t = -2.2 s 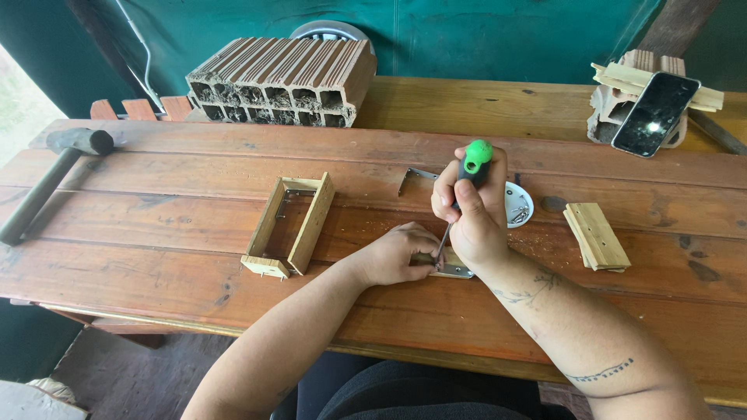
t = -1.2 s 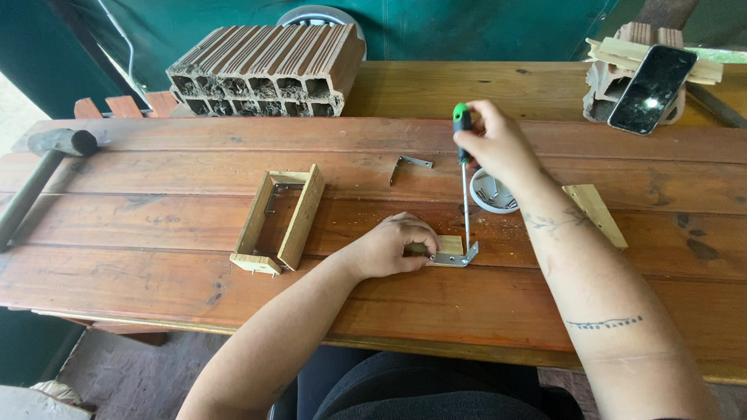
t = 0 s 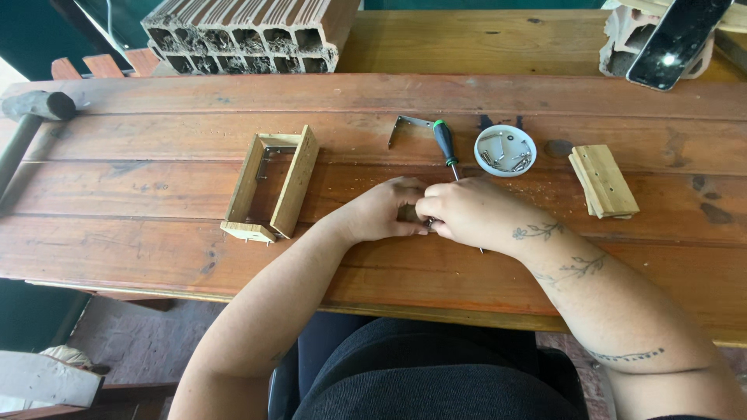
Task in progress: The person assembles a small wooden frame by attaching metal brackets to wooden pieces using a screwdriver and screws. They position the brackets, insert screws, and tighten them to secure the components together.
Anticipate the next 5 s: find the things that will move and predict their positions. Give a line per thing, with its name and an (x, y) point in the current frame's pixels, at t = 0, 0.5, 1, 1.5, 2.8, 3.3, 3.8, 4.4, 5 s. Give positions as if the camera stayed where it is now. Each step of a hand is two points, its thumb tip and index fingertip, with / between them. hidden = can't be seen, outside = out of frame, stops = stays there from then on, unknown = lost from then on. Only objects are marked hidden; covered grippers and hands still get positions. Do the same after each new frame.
metal L bracket: hidden hidden (455, 232) (457, 228) (451, 231) (433, 174) (417, 145) (403, 128) (398, 124)
short wooden plank: (410, 215) (409, 216) (420, 219) (436, 214) (428, 216) stops
left hand: (426, 235)/(429, 215) (425, 235)/(428, 215) (426, 234)/(427, 215) (426, 234)/(429, 217) (430, 236)/(428, 218) (424, 202)/(419, 175) (411, 182)/(395, 192) (416, 208)/(397, 208) (413, 208)/(400, 202)
right hand: (437, 225)/(435, 222) (433, 220)/(435, 222) (439, 212)/(444, 214) (497, 138)/(500, 136) (468, 237)/(466, 226) (439, 169)/(428, 168) (439, 148)/(441, 143) (421, 129)/(425, 123) (405, 127)/(392, 119)

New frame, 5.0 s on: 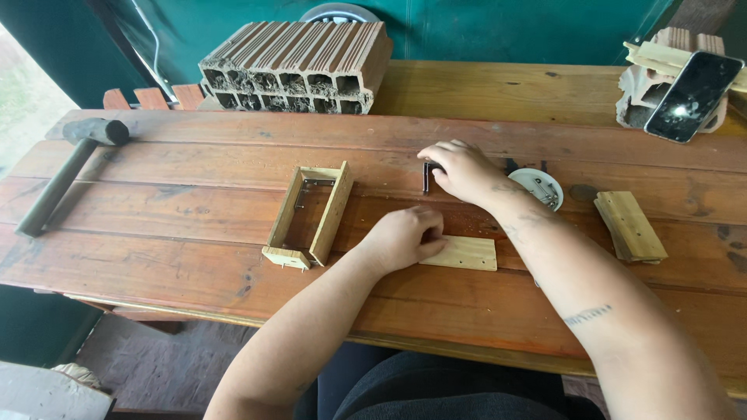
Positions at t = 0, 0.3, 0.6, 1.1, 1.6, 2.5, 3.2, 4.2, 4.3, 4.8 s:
short wooden plank: (459, 252) (459, 252) (456, 256) (461, 263) (586, 232) (671, 206) (635, 220) stops
wooden corner piece with bracket: (329, 220) (329, 220) (329, 220) (329, 220) (329, 220) (329, 220) (329, 220) (334, 223) (337, 225) (368, 251)
left hand: (443, 244)/(431, 238) (431, 215)/(425, 218) (440, 233)/(432, 233) (444, 224)/(437, 226) (459, 253)/(448, 252) (463, 268)/(451, 264) (452, 275)/(449, 262) (387, 316)/(378, 315) (387, 316)/(377, 315) (382, 321)/(372, 320)
right hand: (435, 168)/(423, 160) (450, 264)/(451, 225) (465, 272)/(453, 239) (481, 279)/(468, 249) (581, 255)/(609, 221) (651, 221)/(712, 217) (500, 259)/(513, 257) (340, 235)/(316, 223) (345, 234)/(327, 227) (367, 258)/(357, 257)

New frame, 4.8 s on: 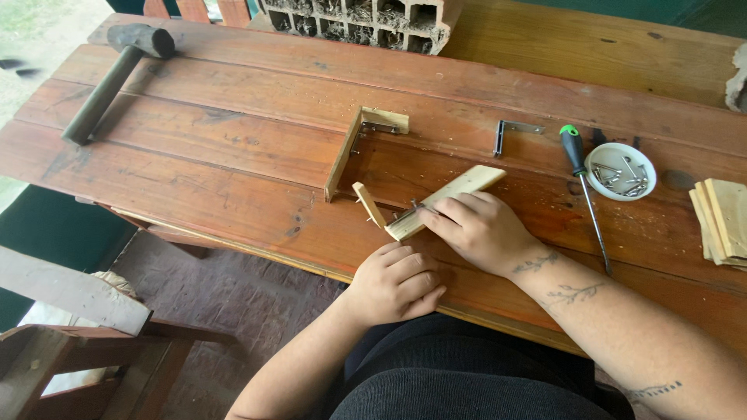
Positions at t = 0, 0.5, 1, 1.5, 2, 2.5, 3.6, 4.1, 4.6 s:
green and black screwdriver: (586, 189) (586, 189) (586, 189) (588, 174) (580, 164) (641, 160) (616, 186) (625, 189) (611, 187)
wooden corner piece with bracket: (430, 210) (516, 235) (522, 237) (540, 250) stops
small metal screw: (414, 204) (504, 220) (517, 220) (541, 232) stops
small metal screw: (396, 216) (477, 219) (490, 220) (511, 228) stops
left hand: (448, 288)/(434, 284) (447, 230)/(432, 181) (478, 262)/(493, 175) (493, 261)/(523, 198) (503, 266)/(510, 220) (495, 267)/(505, 223) (496, 274)/(502, 224) (488, 277)/(501, 223) (489, 271)/(500, 222)
right hand: (431, 218)/(420, 215) (510, 241)/(498, 239) (526, 247)/(534, 235) (577, 170)/(595, 162) (575, 165)/(595, 162) (659, 138)/(706, 98) (615, 174)/(704, 136) (627, 175)/(717, 146) (606, 178)/(690, 141)

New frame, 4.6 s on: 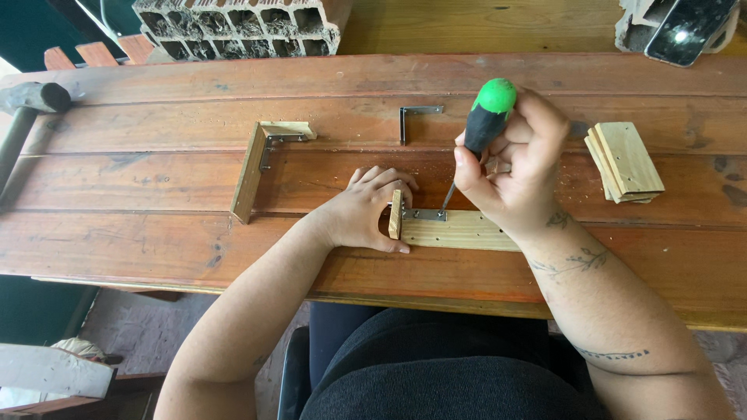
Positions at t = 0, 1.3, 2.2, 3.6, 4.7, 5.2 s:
green and black screwdriver: (470, 157) (461, 142) (465, 145) (475, 144) (458, 149) (438, 179)
small metal screw: (441, 213) (442, 213) (443, 212) (437, 209) (426, 205) (426, 205)
right hand: (459, 151)/(507, 103) (465, 137)/(461, 110) (463, 142)/(471, 117) (499, 125)/(484, 111) (436, 152)/(438, 135) (432, 190)/(425, 186)

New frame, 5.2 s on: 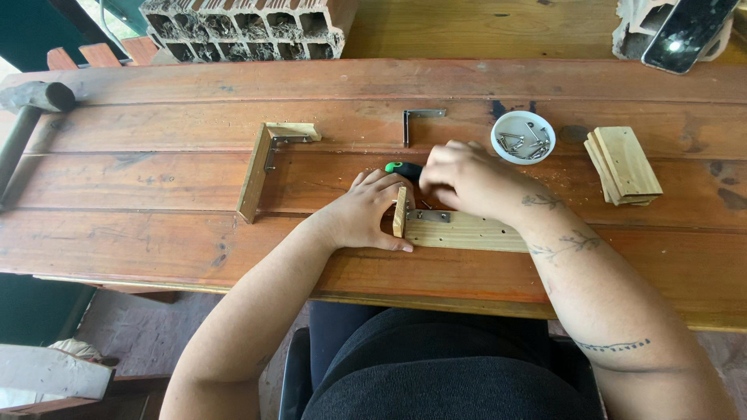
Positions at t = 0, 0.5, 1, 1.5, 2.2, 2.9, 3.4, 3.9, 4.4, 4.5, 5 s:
green and black screwdriver: (444, 181) (442, 176) (442, 176) (442, 176) (442, 176) (473, 147) (469, 138) (448, 141) (426, 144) (429, 145) (440, 133)
small metal screw: (428, 207) (428, 207) (427, 207) (441, 184) hidden hidden hidden hidden hidden hidden hidden
right hand: (435, 192)/(428, 188) (436, 204)/(433, 203) (435, 208)/(430, 200) (449, 190)/(446, 185) (492, 131)/(492, 129) (439, 143)/(447, 134) (475, 136)/(473, 107) (450, 142)/(454, 120) (424, 151)/(436, 138) (429, 149)/(442, 137) (444, 134)/(439, 120)

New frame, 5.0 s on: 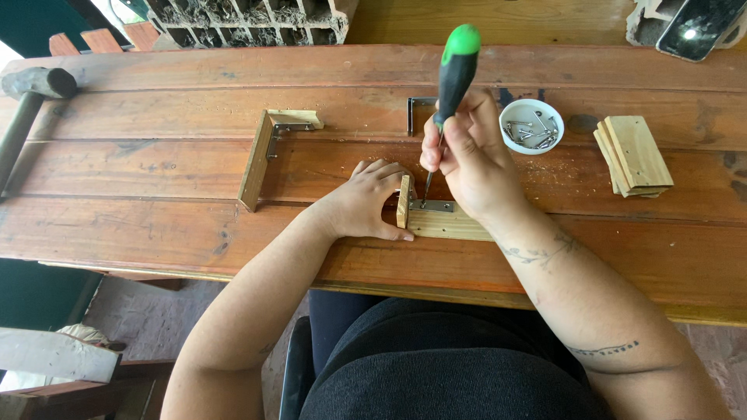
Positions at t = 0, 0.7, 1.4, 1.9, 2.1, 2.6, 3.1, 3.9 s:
green and black screwdriver: (442, 123) (442, 131) (443, 125) (436, 128) (439, 124) (442, 127) (429, 142) (440, 131)
left hand: (409, 245)/(402, 189) (412, 245)/(404, 187) (412, 244)/(404, 187) (415, 243)/(407, 177) (418, 243)/(410, 176) (409, 246)/(410, 187) (418, 226)/(417, 174) (418, 232)/(418, 185)
right hand: (448, 124)/(443, 109) (457, 122)/(438, 109) (457, 105)/(428, 105) (445, 114)/(436, 101) (452, 111)/(428, 106) (444, 117)/(429, 116) (446, 124)/(429, 118) (437, 131)/(430, 109)

